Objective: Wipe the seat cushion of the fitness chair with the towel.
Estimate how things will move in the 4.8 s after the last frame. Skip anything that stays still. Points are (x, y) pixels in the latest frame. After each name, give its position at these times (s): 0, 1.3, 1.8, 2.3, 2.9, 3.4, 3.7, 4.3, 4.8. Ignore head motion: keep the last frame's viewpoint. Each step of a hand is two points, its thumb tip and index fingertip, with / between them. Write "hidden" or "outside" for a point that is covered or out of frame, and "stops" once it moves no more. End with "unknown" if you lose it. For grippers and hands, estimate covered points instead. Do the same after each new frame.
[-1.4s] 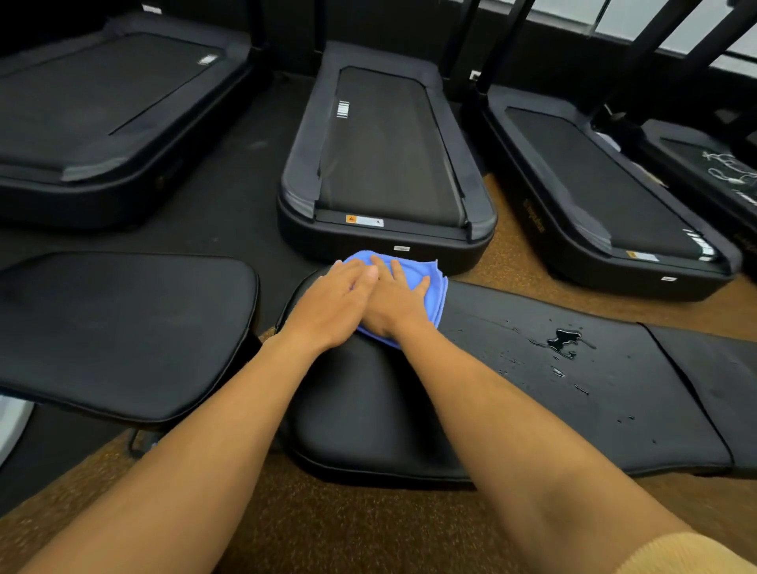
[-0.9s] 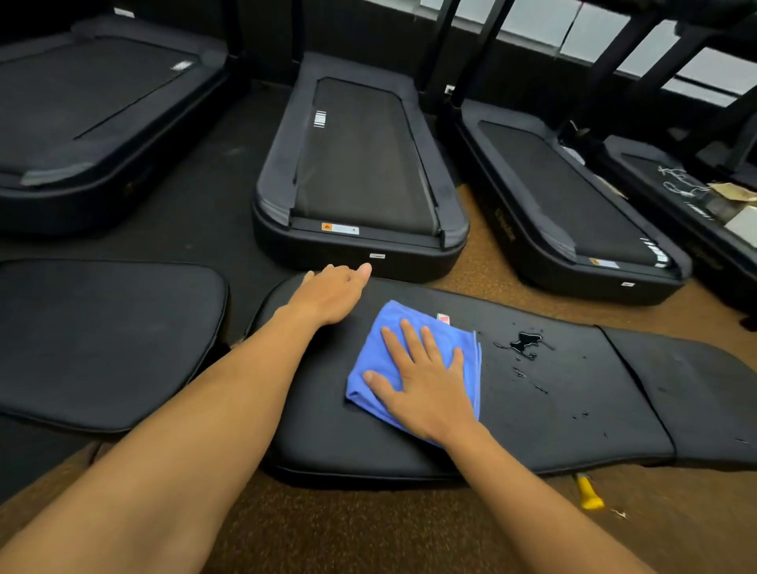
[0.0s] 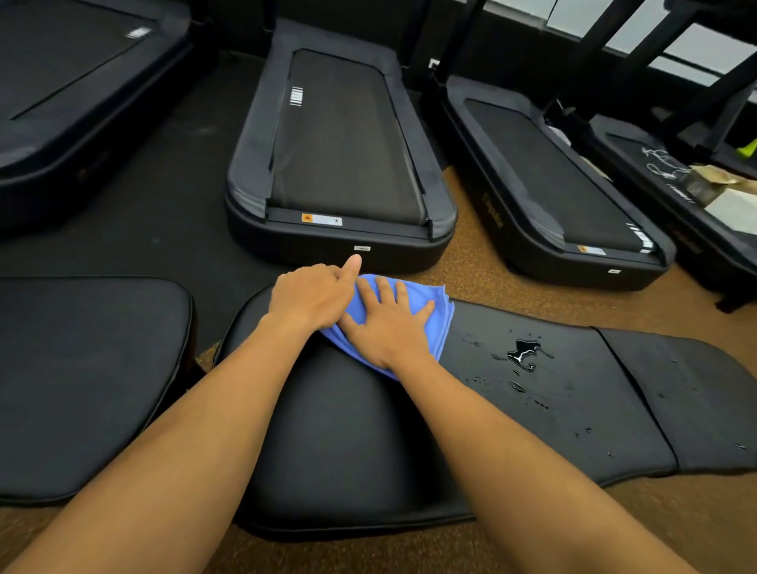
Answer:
blue microfiber towel: (388, 322) (423, 353) (427, 341) (422, 334) (457, 338) (510, 454) (510, 444) (502, 355) (500, 346)
left hand: (354, 259)/(342, 294) (364, 275)/(340, 290) (407, 298)/(407, 286) (467, 330)/(451, 297) (500, 332)/(491, 304) (563, 463)/(551, 414) (568, 451)/(557, 401) (553, 349)/(538, 316) (552, 335)/(533, 305)
right hand: (336, 307)/(359, 278) (374, 345)/(395, 304) (417, 299)/(405, 292) (513, 292)/(503, 298) (524, 291)/(507, 297) (523, 295)/(509, 299) (515, 295)/(505, 299) (534, 265)/(510, 289) (534, 268)/(513, 282)

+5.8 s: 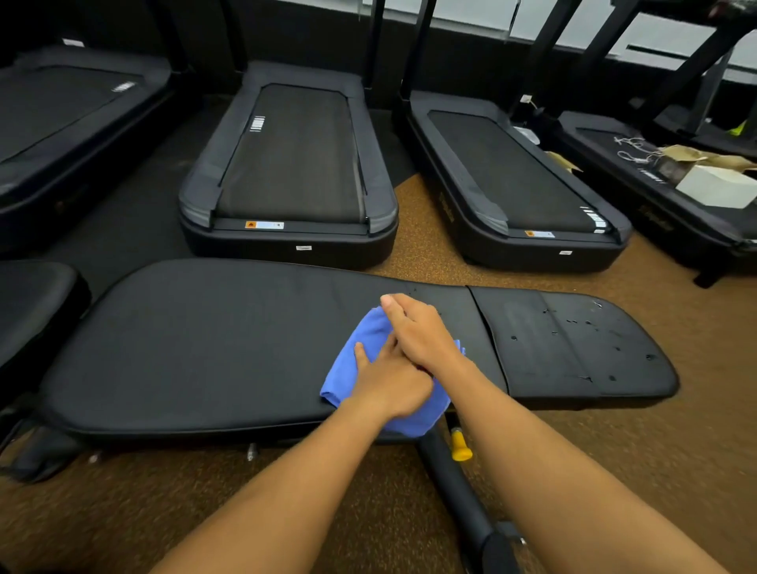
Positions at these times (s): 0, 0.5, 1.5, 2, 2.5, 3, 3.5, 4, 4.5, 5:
blue microfiber towel: (388, 373) (396, 365) (450, 349) (460, 355) (432, 306) (334, 296) (312, 345) (407, 303) (379, 348) (428, 348)
left hand: (422, 368)/(434, 350) (345, 296)/(351, 314) (355, 301)/(351, 283) (358, 301)/(353, 283) (341, 287)/(343, 275) (251, 260)/(270, 254) (288, 256)/(305, 248) (337, 282)/(336, 272) (361, 296)/(374, 306) (337, 281)/(336, 280)
right hand: (386, 299)/(377, 310) (339, 370)/(370, 327) (399, 345)/(421, 313) (410, 350)/(434, 317) (382, 295)/(404, 275) (278, 302)/(305, 268) (257, 348)/(260, 316) (419, 267)/(399, 274) (398, 332)/(397, 316) (357, 364)/(376, 323)

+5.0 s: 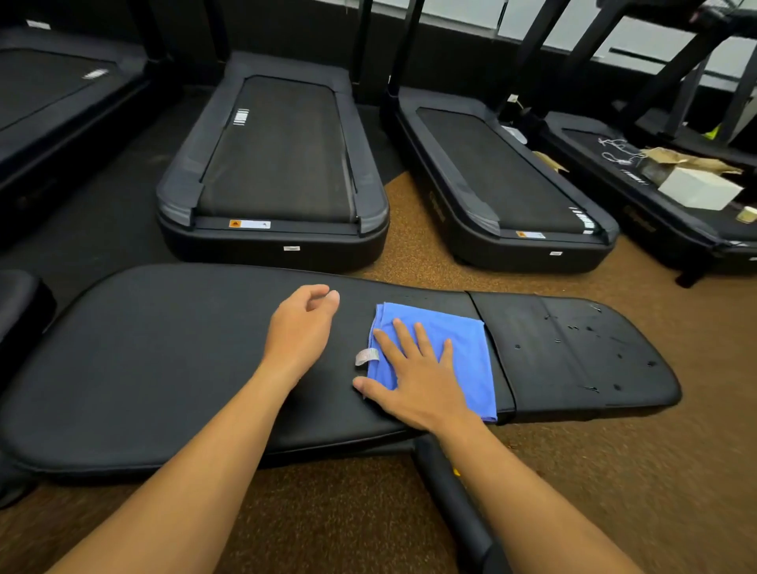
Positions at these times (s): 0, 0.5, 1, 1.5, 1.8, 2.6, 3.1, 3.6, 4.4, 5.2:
blue microfiber towel: (432, 361) (416, 332) (326, 338) (433, 304) (422, 299) (326, 280) (228, 270) (145, 278) (121, 295) (77, 337)
left hand: (334, 290)/(333, 288) (318, 273)/(327, 272) (319, 257)/(330, 259) (323, 250)/(345, 256) (260, 248)/(287, 255) (128, 257)/(180, 262) (37, 238)/(103, 245) outside/(51, 250) outside/(37, 253) outside
right hand: (356, 380)/(374, 333) (374, 339)/(387, 296) (277, 345)/(286, 305) (399, 288)/(418, 300) (388, 273)/(410, 289) (292, 272)/(300, 297) (202, 260)/(204, 289) (107, 268)/(129, 287) (65, 299)/(106, 298) (6, 371)/(26, 331)

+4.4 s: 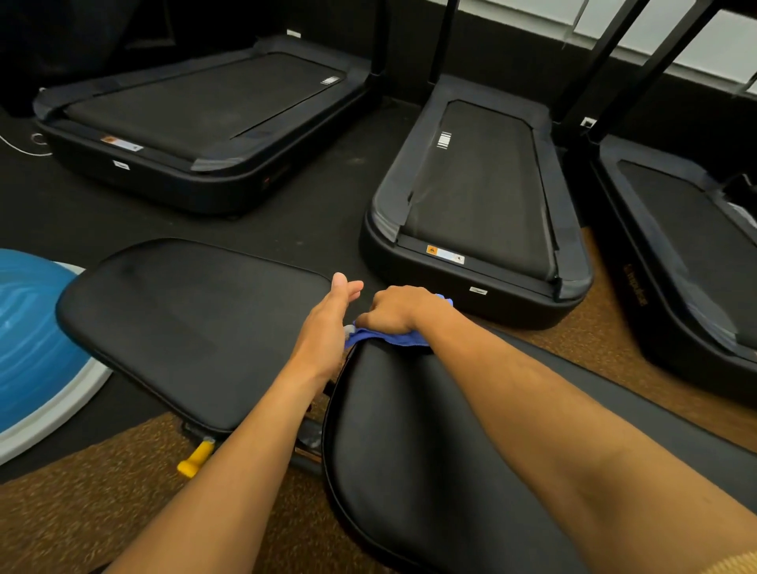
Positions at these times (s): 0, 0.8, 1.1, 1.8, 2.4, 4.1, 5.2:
blue microfiber towel: (395, 330) (365, 368) (352, 418) (363, 478) (353, 498) outside hidden
left hand: (338, 273)/(363, 279) (313, 296)/(349, 298) (323, 306)/(360, 309) (353, 450)/(353, 388) (355, 548)/(372, 452) outside/(669, 569) unknown
right hand: (355, 321)/(378, 326) (315, 386)/(322, 343) (304, 477)/(320, 452) (359, 393)/(340, 401) (360, 419)/(357, 431) (540, 489)/(544, 490) outside

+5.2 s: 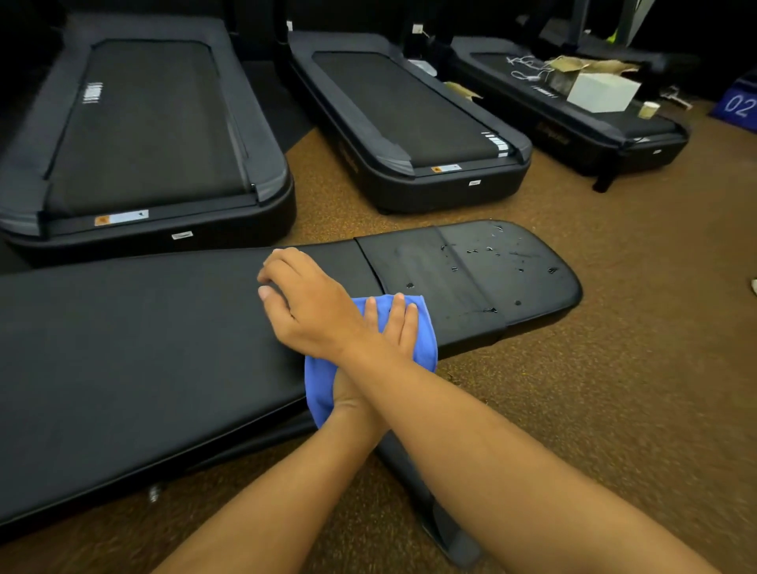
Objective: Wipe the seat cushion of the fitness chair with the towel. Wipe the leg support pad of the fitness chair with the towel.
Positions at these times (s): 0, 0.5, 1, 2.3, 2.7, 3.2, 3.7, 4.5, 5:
blue microfiber towel: hidden hidden (385, 346) (410, 264) (398, 251) (424, 287) (398, 253) (375, 254) (403, 245)
right hand: (272, 288)/(271, 286) (402, 269)/(391, 265) (321, 367)/(329, 327) (366, 251)/(364, 229) (356, 233)/(364, 238) (380, 281)/(380, 246) (357, 236)/(357, 232) (326, 229)/(326, 248) (374, 231)/(382, 249)

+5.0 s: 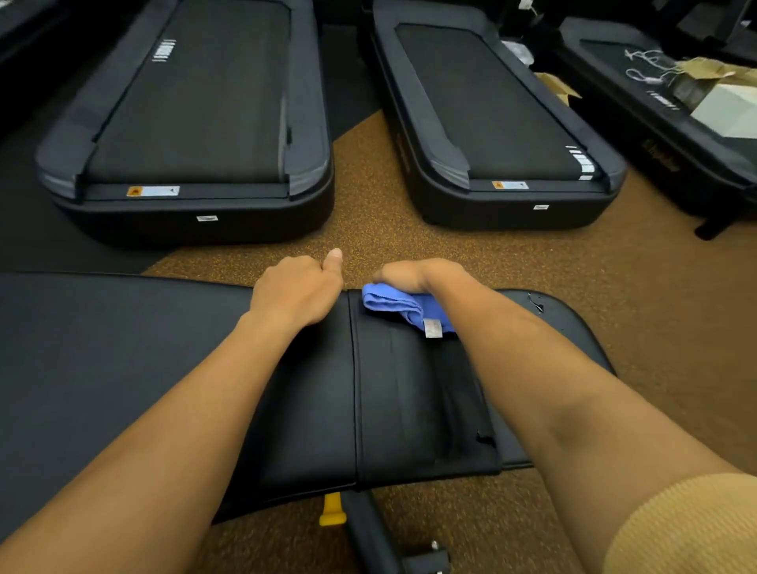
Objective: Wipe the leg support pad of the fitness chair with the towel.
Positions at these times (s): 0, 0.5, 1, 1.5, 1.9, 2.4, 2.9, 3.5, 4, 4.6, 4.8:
blue microfiber towel: (408, 305) (452, 304) (392, 309) (364, 322) (379, 338) (368, 287) (409, 314) (438, 369) (530, 328) (545, 378) (531, 362)
left hand: (336, 247)/(320, 279) (340, 251)/(323, 282) (330, 243)/(328, 282) (260, 225)/(286, 260) (252, 266)/(268, 283) (356, 263)/(356, 273) (372, 248)/(394, 255) (390, 266)/(391, 290) (418, 263)/(415, 286) (428, 266)/(426, 289) (439, 268)/(428, 283)
right hand: (376, 283)/(382, 304) (431, 294)/(433, 306) (363, 283)/(365, 296) (312, 297)/(322, 304) (355, 316)/(353, 286) (381, 242)/(368, 244) (480, 313)/(459, 306) (379, 389)/(394, 330) (484, 312)/(500, 283) (492, 370)/(502, 328) (482, 359)/(483, 316)

